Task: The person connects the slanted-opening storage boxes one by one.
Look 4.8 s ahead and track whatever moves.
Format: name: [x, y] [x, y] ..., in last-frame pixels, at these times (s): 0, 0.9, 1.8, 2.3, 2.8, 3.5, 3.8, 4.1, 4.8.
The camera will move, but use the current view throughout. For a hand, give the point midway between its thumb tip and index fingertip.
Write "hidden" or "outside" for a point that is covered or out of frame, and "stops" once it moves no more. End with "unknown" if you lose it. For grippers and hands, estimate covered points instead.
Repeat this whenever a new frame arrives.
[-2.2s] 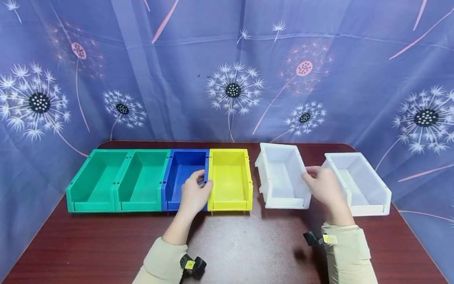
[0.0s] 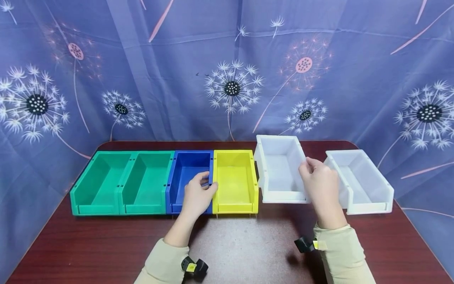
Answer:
right hand: [309, 160] [268, 167] [268, 167] [261, 169] [261, 172] [264, 176] [264, 182] stops

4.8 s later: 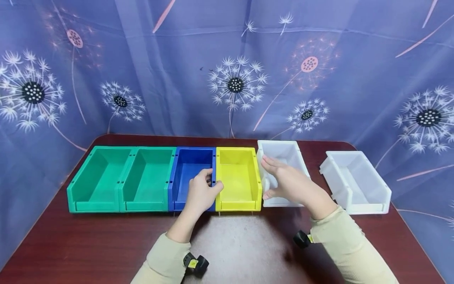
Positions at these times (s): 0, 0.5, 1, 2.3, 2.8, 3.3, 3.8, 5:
white storage box: [283, 173] [283, 173] [282, 174] [282, 179] [279, 181] [281, 181] [277, 182] [277, 182]
white storage box: [356, 181] [356, 181] [356, 181] [356, 181] [356, 181] [356, 181] [356, 181] [342, 179]
left hand: [220, 175] [219, 175] [218, 176] [219, 174] [219, 175] [217, 172] [252, 166] [253, 169]
right hand: [265, 179] [264, 178] [263, 178] [260, 167] [257, 172] [259, 171] [295, 169] [337, 183]

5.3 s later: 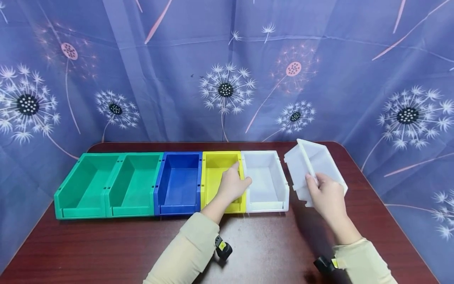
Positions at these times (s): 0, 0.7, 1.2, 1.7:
right hand: [311, 179] [305, 175] [299, 173] [287, 166]

